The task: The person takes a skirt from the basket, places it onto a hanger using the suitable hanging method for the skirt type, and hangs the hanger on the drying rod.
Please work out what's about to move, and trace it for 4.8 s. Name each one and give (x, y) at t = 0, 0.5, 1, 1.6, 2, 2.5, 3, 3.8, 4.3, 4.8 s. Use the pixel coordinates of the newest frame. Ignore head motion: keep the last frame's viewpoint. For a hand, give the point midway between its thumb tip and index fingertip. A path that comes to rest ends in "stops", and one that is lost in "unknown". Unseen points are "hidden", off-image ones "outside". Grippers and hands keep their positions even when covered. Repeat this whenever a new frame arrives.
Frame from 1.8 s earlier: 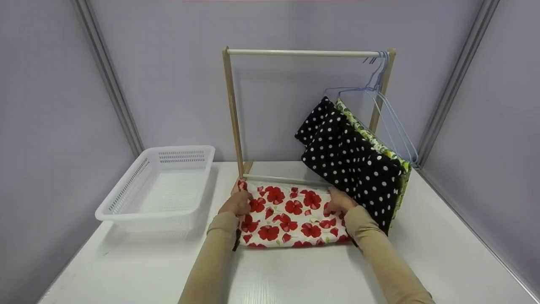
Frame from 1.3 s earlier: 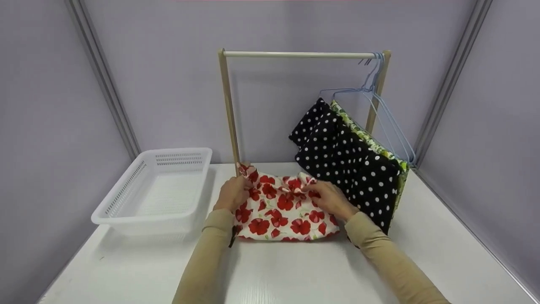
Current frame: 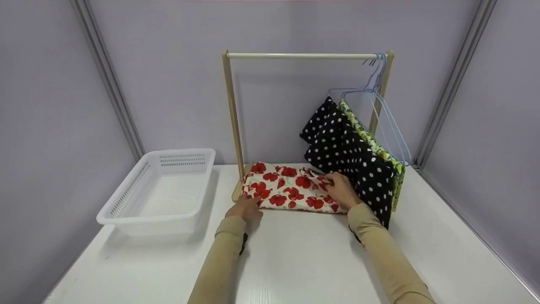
white skirt with red flowers: hidden (288, 184) (287, 184) (289, 206) (285, 206) (287, 210) (293, 212) stops

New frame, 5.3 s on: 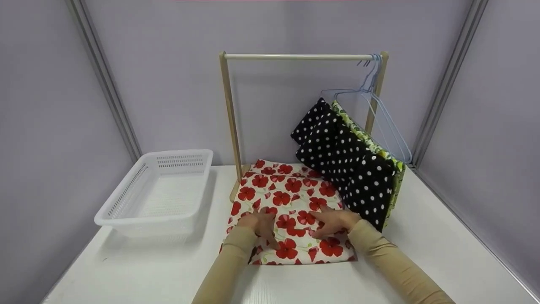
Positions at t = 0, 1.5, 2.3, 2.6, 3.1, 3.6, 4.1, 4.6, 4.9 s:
light blue wire hanger: (385, 118) (385, 118) (382, 117) (381, 115) (391, 114) (391, 131) (396, 146) (408, 144) (407, 144)
right hand: (309, 225) (375, 144) (391, 121) (388, 119) (396, 125) (401, 138) (402, 139) (424, 145) (425, 148)

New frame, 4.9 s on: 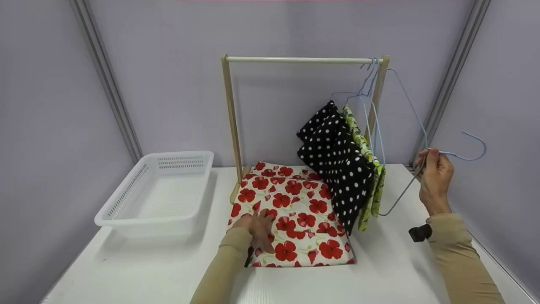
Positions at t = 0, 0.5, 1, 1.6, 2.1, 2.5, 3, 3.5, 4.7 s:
light blue wire hanger: (407, 147) (394, 148) (374, 151) (351, 147) (352, 153) (350, 167) (337, 164) (343, 170) (352, 196)
left hand: (273, 234) (273, 234) (274, 234) (273, 234) (273, 234) (273, 233) (274, 233) (273, 233) (295, 233)
right hand: (425, 151) (414, 145) (396, 149) (373, 145) (365, 145) (347, 155) (335, 152) (342, 157) (346, 175)

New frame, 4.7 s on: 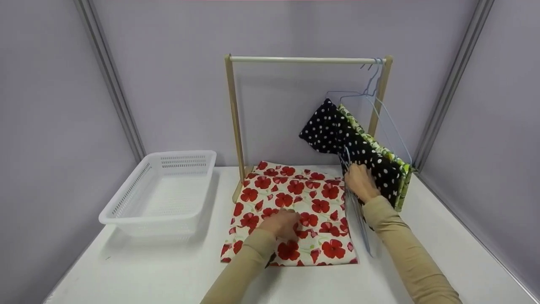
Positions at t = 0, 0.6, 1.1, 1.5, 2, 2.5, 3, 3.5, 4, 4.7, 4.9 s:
white skirt with red flowers: (291, 213) (290, 212) (283, 207) (278, 205) (277, 206) (279, 206) (283, 209) (286, 213) stops
light blue wire hanger: (354, 196) (355, 198) (357, 198) (357, 198) (352, 198) (339, 197) (337, 198) (338, 199) (334, 198) (327, 199) (315, 200)
left hand: (297, 233) (311, 223) (298, 210) (279, 201) (282, 203) (295, 199) (302, 194) (307, 206) (319, 220) (327, 220) (323, 226)
right hand: (349, 175) (348, 176) (350, 177) (352, 177) (347, 178) (333, 179) (332, 179) (334, 180) (331, 181) (322, 180) (318, 187)

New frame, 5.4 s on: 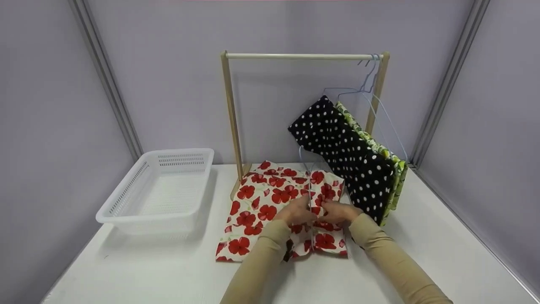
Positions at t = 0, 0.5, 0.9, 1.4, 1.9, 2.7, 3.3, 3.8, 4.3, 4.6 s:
light blue wire hanger: (310, 198) (306, 199) (303, 202) (282, 199) (281, 200) (285, 199) (283, 198) (286, 200) stops
left hand: (313, 205) (304, 182) (305, 182) (284, 179) (281, 178) (286, 179) (284, 182) (287, 182) stops
right hand: (317, 213) (318, 214) (319, 211) (321, 203) (309, 213) (309, 211) (303, 215) stops

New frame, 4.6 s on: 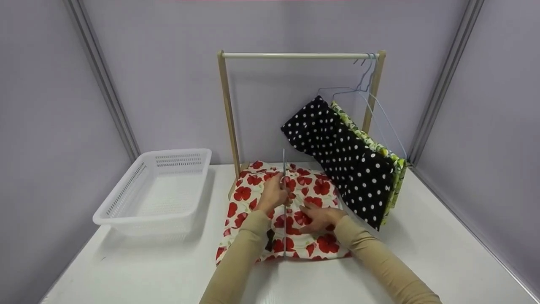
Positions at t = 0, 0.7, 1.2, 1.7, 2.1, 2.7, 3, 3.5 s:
white skirt with red flowers: (285, 212) (285, 211) (286, 202) (282, 198) (285, 185) (307, 165) (311, 156) (332, 142)
light blue wire hanger: (284, 199) (281, 196) (282, 182) (289, 169) (304, 156) (325, 120) (333, 110) (358, 94)
left hand: (285, 181) (281, 175) (279, 161) (287, 153) (290, 180) (325, 215) (323, 210) (327, 203)

